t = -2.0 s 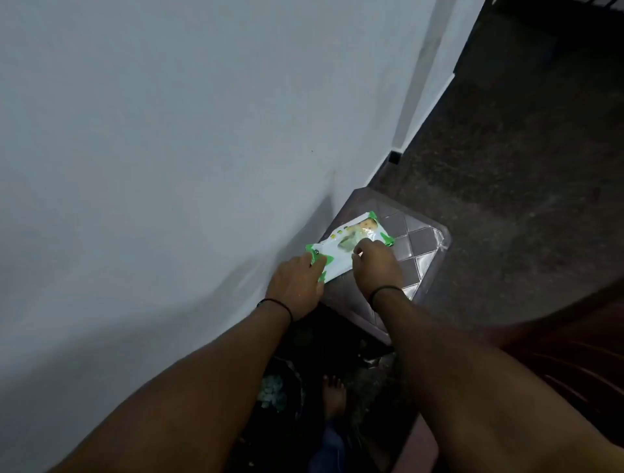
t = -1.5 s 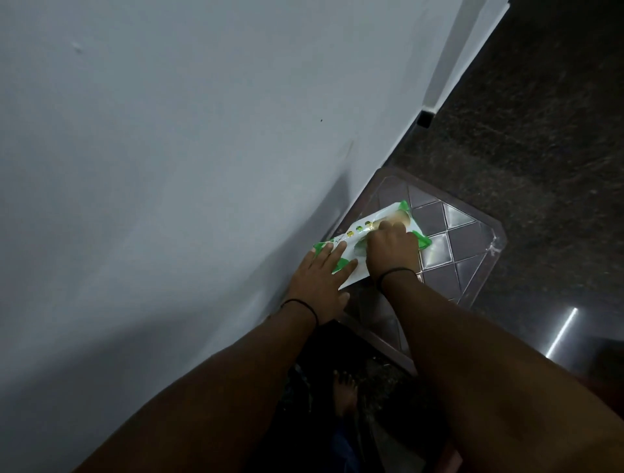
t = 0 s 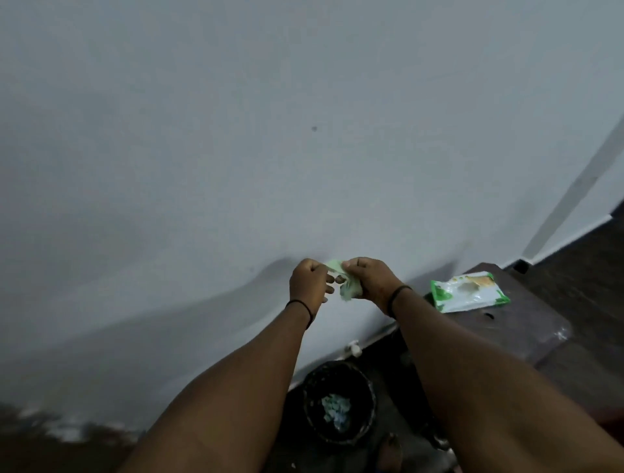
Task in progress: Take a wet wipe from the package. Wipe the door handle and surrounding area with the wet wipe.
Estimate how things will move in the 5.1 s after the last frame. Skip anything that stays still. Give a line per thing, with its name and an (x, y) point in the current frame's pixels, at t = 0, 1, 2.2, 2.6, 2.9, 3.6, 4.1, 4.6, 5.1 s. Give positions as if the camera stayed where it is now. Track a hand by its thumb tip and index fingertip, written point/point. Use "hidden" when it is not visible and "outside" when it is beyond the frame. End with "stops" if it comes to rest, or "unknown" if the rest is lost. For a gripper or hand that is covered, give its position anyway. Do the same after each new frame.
light green wet wipe: (348, 282) outside hidden hidden hidden hidden hidden hidden hidden
left hand: (322, 273)/(326, 274) outside unknown
right hand: (342, 267)/(343, 273) outside unknown

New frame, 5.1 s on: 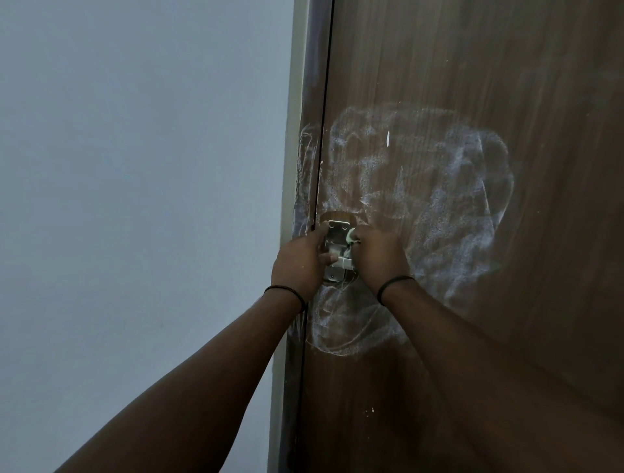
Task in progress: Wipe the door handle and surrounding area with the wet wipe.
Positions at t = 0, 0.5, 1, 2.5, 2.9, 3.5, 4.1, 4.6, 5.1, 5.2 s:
light green wet wipe: (351, 237) (350, 236) (350, 246) hidden (321, 239) (326, 234) (347, 241) (345, 232) (328, 217) (343, 215)
left hand: (333, 252)/(330, 223) (333, 250)/(331, 217) (333, 250)/(328, 222) (319, 297)/(306, 297) (321, 300)/(312, 291) (322, 300)/(318, 284) (316, 292)/(312, 280) (322, 294)/(321, 281) (330, 251)/(332, 244) (329, 247)/(334, 240)
right hand: (362, 242)/(351, 239) (364, 232)/(351, 234) (356, 246)/(349, 248) (329, 241)/(314, 252) (325, 232)/(317, 236) (333, 247)/(328, 240) (353, 235)/(348, 238) (352, 232)/(355, 235) (335, 218)/(330, 218) (353, 215)/(348, 216)

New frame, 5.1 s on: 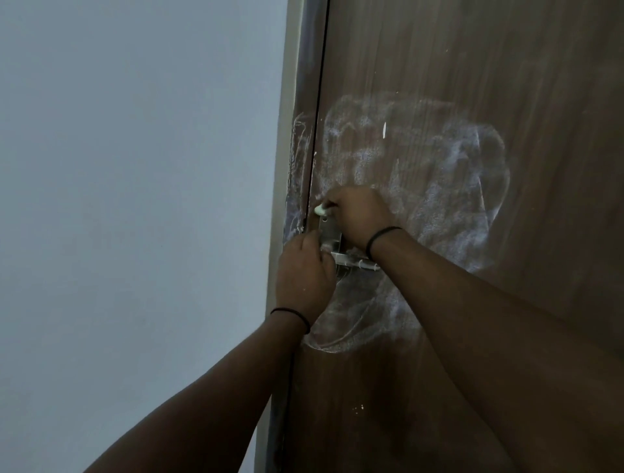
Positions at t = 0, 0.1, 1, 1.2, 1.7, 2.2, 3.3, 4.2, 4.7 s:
light green wet wipe: (321, 210) (336, 208) (344, 223) (341, 229) (323, 248) (322, 249) (363, 255) (364, 275) (336, 271)
left hand: (323, 246)/(324, 238) (321, 241)/(326, 234) (312, 232)/(324, 229) (310, 244)/(323, 242) (305, 258)/(315, 245) (301, 258)/(304, 245) (298, 259)/(301, 248) (294, 275)/(301, 265) (271, 269)/(287, 257)
right hand: (328, 211)/(323, 211) (346, 208)/(342, 209) (350, 226)/(348, 228) (347, 236)/(347, 233) (339, 241)/(328, 246) (322, 249)/(329, 250) (368, 252)/(363, 248) (366, 283)/(367, 273) (337, 278)/(340, 269)

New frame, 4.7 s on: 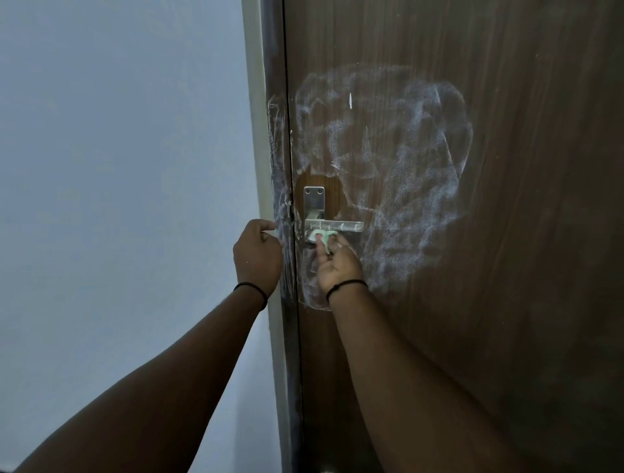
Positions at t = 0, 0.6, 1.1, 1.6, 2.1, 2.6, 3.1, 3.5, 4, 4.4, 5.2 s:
light green wet wipe: (323, 237) (356, 223) (300, 220) (380, 236) (331, 253) (361, 220) (307, 224) (309, 258) (323, 236) (326, 242) (303, 238)
left hand: (263, 240)/(276, 228) (289, 249)/(298, 240) (267, 260)/(276, 249) (295, 257)/(303, 246) (325, 256)/(328, 248) (308, 235)/(315, 239) (299, 274)/(306, 279) (289, 282)/(298, 285) (291, 279)/(297, 288) (300, 286)/(305, 296) (292, 293)/(298, 302)
right hand: (324, 242)/(328, 235) (356, 226)/(359, 225) (300, 226)/(299, 229) (385, 229)/(388, 231) (334, 260)/(326, 240) (367, 215)/(367, 203) (311, 218)/(305, 211) (314, 259)/(311, 254) (329, 231)/(329, 232) (329, 234)/(329, 236) (307, 240)/(307, 241)

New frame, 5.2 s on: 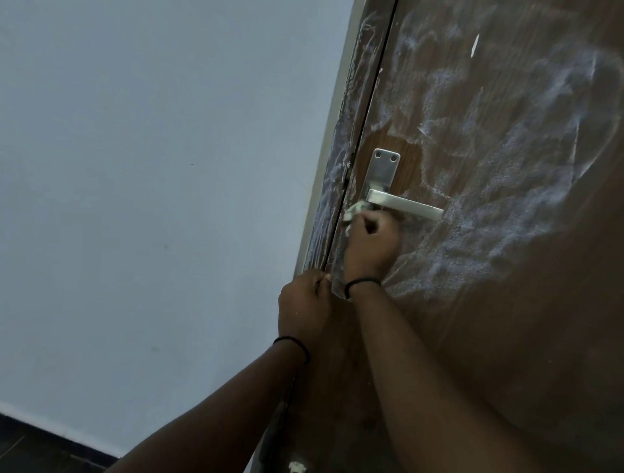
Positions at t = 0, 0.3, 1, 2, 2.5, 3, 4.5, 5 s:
light green wet wipe: (354, 213) (367, 224) (352, 235) (362, 223) (362, 213) (365, 220) (377, 220) (376, 220)
left hand: (325, 275)/(330, 287) (320, 271)/(326, 286) (340, 241)/(339, 232) (351, 219)/(354, 213) (345, 205)/(346, 202) (353, 226)/(347, 226) (369, 241)/(381, 237) (337, 243)/(349, 236)
right hand: (358, 215)/(358, 216) (377, 219)/(379, 219) (359, 232)/(358, 229) (397, 160)/(393, 163) (399, 171)/(398, 173) (378, 228)/(378, 225) (380, 230)/(381, 219) (385, 230)/(377, 222)

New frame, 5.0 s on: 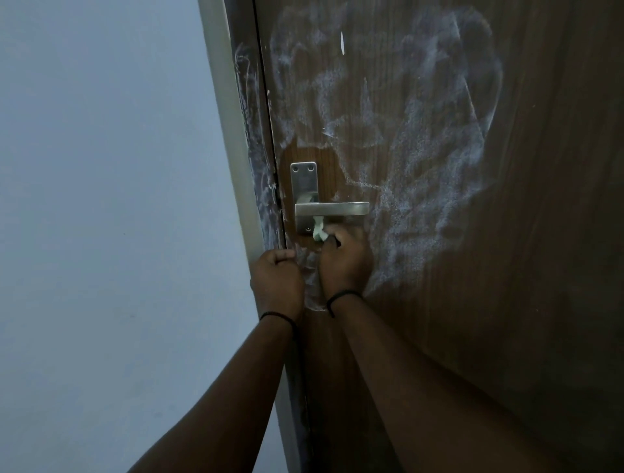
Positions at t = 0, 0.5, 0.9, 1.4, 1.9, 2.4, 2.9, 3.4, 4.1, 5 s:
light green wet wipe: (319, 229) (322, 165) (313, 173) (285, 194) (300, 166) (306, 195) (288, 200) (300, 193) (325, 196) (293, 217)
left hand: (289, 262)/(297, 252) (280, 216)/(296, 213) (273, 212)/(294, 220) (270, 239)/(286, 236) (271, 237)/(282, 226) (276, 239)/(281, 225) (273, 230)/(283, 218) (276, 214)/(289, 203) (279, 236)/(287, 224) (279, 257)/(283, 242)
right hand: (329, 236)/(321, 230) (338, 166)/(330, 158) (327, 175)/(314, 177) (291, 175)/(288, 182) (318, 158)/(308, 157) (322, 191)/(315, 193) (295, 192)/(298, 196) (299, 200)/(310, 196) (321, 200)/(329, 196) (293, 196)/(286, 206)

